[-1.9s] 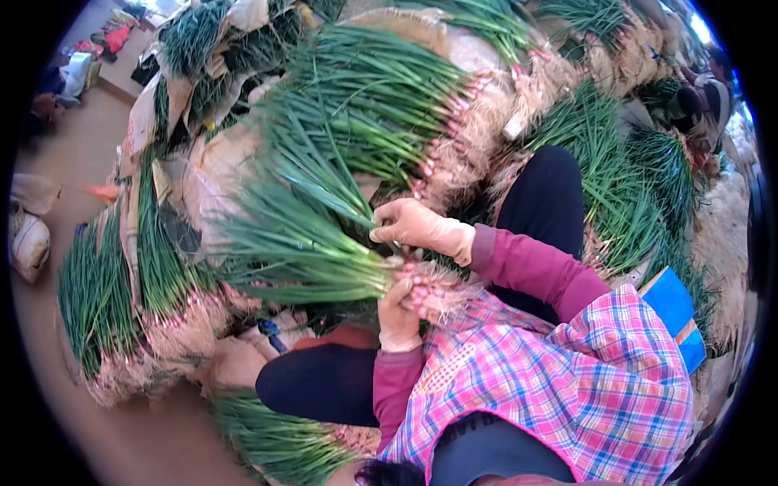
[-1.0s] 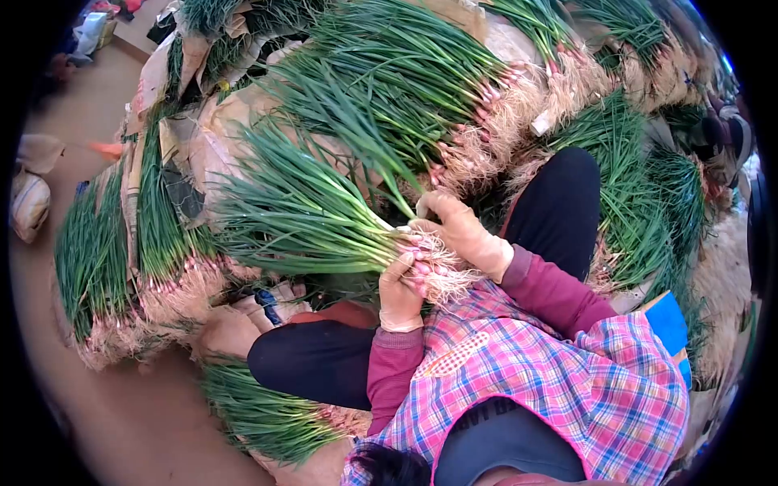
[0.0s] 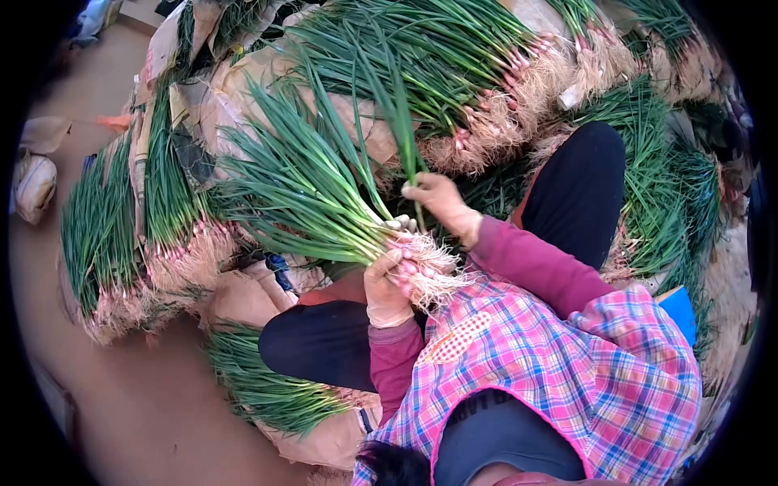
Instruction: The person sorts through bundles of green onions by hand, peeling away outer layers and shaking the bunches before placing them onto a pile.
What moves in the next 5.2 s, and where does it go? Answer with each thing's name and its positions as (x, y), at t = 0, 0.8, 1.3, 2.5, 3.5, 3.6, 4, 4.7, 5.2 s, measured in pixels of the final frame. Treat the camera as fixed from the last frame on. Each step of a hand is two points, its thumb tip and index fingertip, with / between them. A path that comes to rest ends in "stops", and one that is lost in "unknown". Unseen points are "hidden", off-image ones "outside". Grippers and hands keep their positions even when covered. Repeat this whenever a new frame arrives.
left hand: (398, 250)/(396, 221) (397, 249)/(406, 234) (390, 250)/(400, 229) (406, 252)/(408, 222) (405, 259)/(406, 211) (391, 281)/(380, 217) (407, 241)/(410, 213) (401, 250)/(412, 225) (400, 246)/(410, 228)
right hand: (404, 188)/(406, 186) (411, 175)/(393, 179) (407, 173)/(412, 179) (413, 158)/(412, 164) (452, 179)/(456, 179) (450, 138)/(455, 139) (425, 182)/(416, 179) (420, 150)/(409, 151) (393, 179)/(403, 181)

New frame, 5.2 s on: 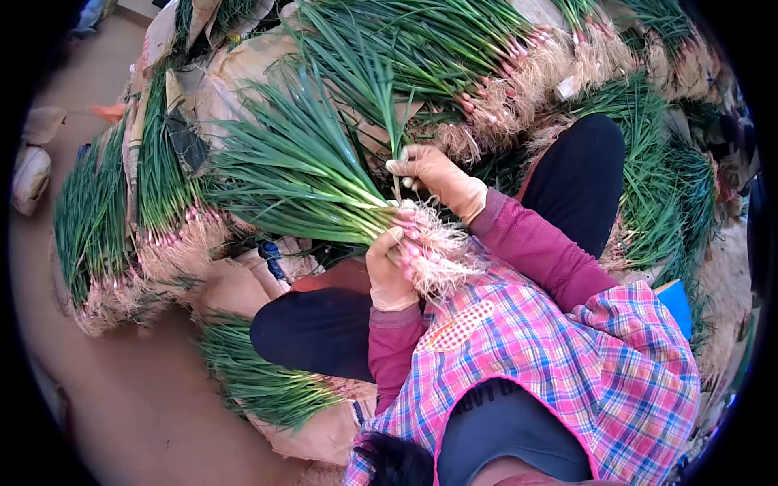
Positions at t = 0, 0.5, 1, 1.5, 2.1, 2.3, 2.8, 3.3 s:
large bunch of green onions: (337, 198) (327, 200) (339, 196) (339, 191) (346, 192) (352, 190) (360, 171) (341, 183)
left hand: (396, 229)/(406, 211) (370, 234)/(374, 203) (391, 226)/(395, 204) (403, 212)/(410, 196) (403, 225)/(410, 202) (405, 221)/(417, 199) (401, 215)/(415, 188) (393, 227)/(403, 189)
right hand: (389, 162)/(399, 164) (406, 153)/(412, 160) (408, 152)/(413, 175) (433, 165)/(439, 157) (430, 161)/(437, 151) (429, 115)/(431, 115) (637, 170)/(641, 170) (442, 170)/(439, 169)

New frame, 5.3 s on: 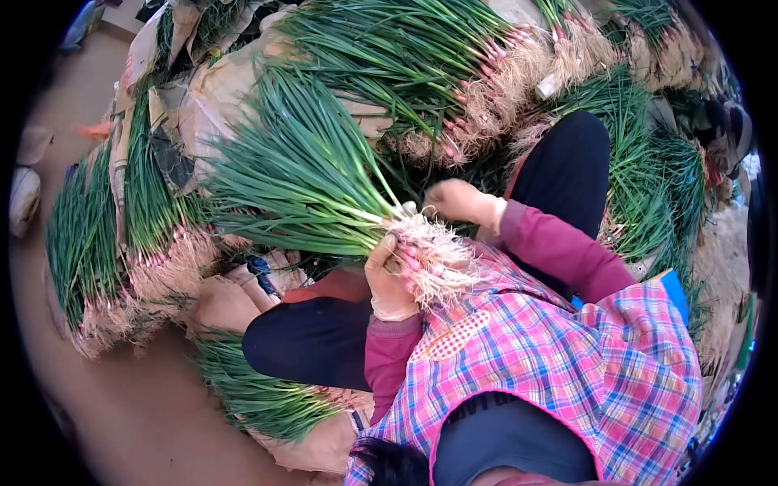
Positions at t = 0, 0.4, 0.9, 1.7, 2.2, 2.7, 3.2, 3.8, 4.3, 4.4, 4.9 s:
large bunch of green onions: (338, 203) (342, 199) (336, 203) (339, 205) (339, 204) (334, 204) (334, 199) (315, 218) (271, 323) (276, 331) (299, 340)
left hand: (391, 238)/(401, 214) (392, 232)/(401, 212) (391, 235)/(402, 221) (396, 234)/(410, 216) (401, 229)/(410, 227) (399, 230)/(410, 226) (378, 239)/(389, 211) (346, 272)/(373, 215) (313, 462)/(352, 381) (323, 474)/(364, 391) outside/(397, 399)
right hand: (426, 190)/(430, 187) (436, 204)/(435, 194) (448, 217)/(443, 213) (389, 173)/(387, 162) (355, 174)/(348, 156) (383, 170)/(379, 161) (416, 195)/(400, 202) (413, 183)/(417, 173) (286, 53)/(274, 28) (272, 51)/(256, 35) (342, 64)/(339, 78)

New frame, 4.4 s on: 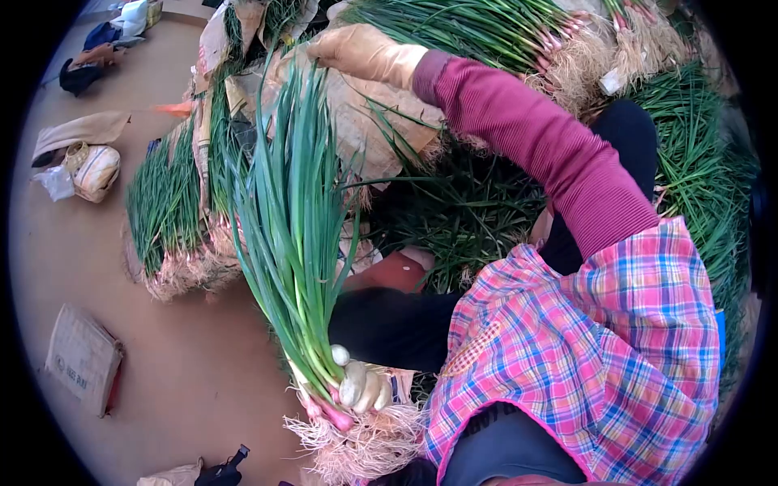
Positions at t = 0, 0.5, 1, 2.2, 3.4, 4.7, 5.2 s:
large bunch of green onions: (301, 292) (311, 300) (276, 309) (297, 317) (210, 392) (312, 358) (312, 352)
left hand: (308, 402)/(349, 346) (319, 417)/(365, 358) (318, 429)/(362, 376) (321, 451)/(357, 409) (226, 401)/(218, 364) (338, 348)/(322, 352) (341, 320)/(322, 312)
right hand: (321, 60)/(305, 46) (394, 62)/(395, 73) (360, 130)/(353, 123) (340, 108)/(335, 107) (257, 299)/(257, 285) (365, 323)/(358, 310) (370, 324)/(355, 309)

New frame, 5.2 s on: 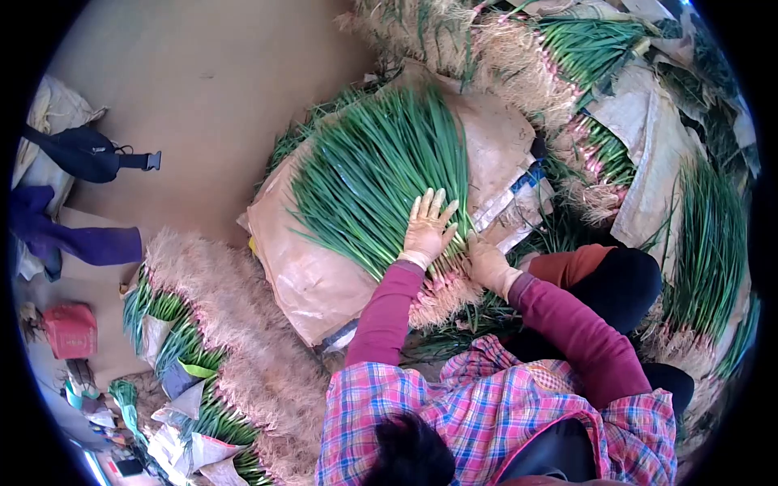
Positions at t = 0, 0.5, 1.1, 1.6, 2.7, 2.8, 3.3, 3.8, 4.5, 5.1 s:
large bunch of green onions: (401, 204) (418, 199) (471, 231) stops
left hand: (455, 222)/(456, 196) (460, 223)/(462, 197) (560, 212)/(568, 199) (643, 300)/(645, 295) (638, 296)/(634, 291) (639, 294)/(636, 291) (640, 295)/(641, 297) (646, 294)/(649, 306) (636, 306)/(636, 300) (636, 305)/(636, 299)
right hand: (465, 257)/(471, 232) (480, 261)/(483, 244) (668, 310)/(668, 312) (645, 316)/(657, 307) (644, 279)/(644, 277) (643, 281)/(642, 282) (646, 288)/(642, 276) (641, 293)/(637, 293) (650, 304)/(648, 303) (647, 308)/(641, 303)

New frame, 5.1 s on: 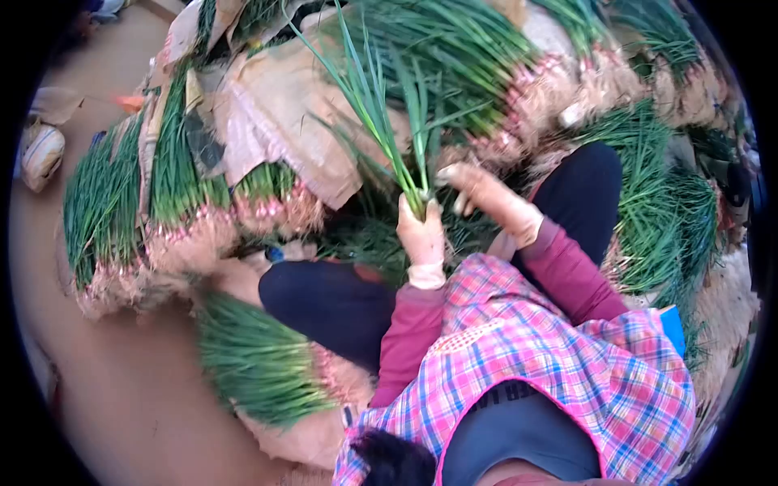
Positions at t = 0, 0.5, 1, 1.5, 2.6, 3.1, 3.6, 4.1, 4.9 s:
small bunch of green onions: (401, 164) (424, 157) (422, 161) (373, 170) (406, 176) (404, 182) (389, 185) (394, 188) (383, 190)
left hand: (435, 194)/(426, 193) (451, 203)/(437, 194) (445, 203)/(427, 186) (406, 200)/(396, 190) (443, 196)/(435, 188) (444, 204)/(437, 195) (439, 207)/(424, 192) (441, 204)/(437, 197) (431, 205)/(425, 200)
right hand: (447, 176)/(443, 175) (438, 195)/(440, 184) (433, 203)/(426, 192) (464, 170)/(476, 159) (448, 201)/(452, 197) (439, 174)/(439, 177) (497, 124)/(503, 118) (444, 192)/(443, 194) (419, 173)/(419, 179)

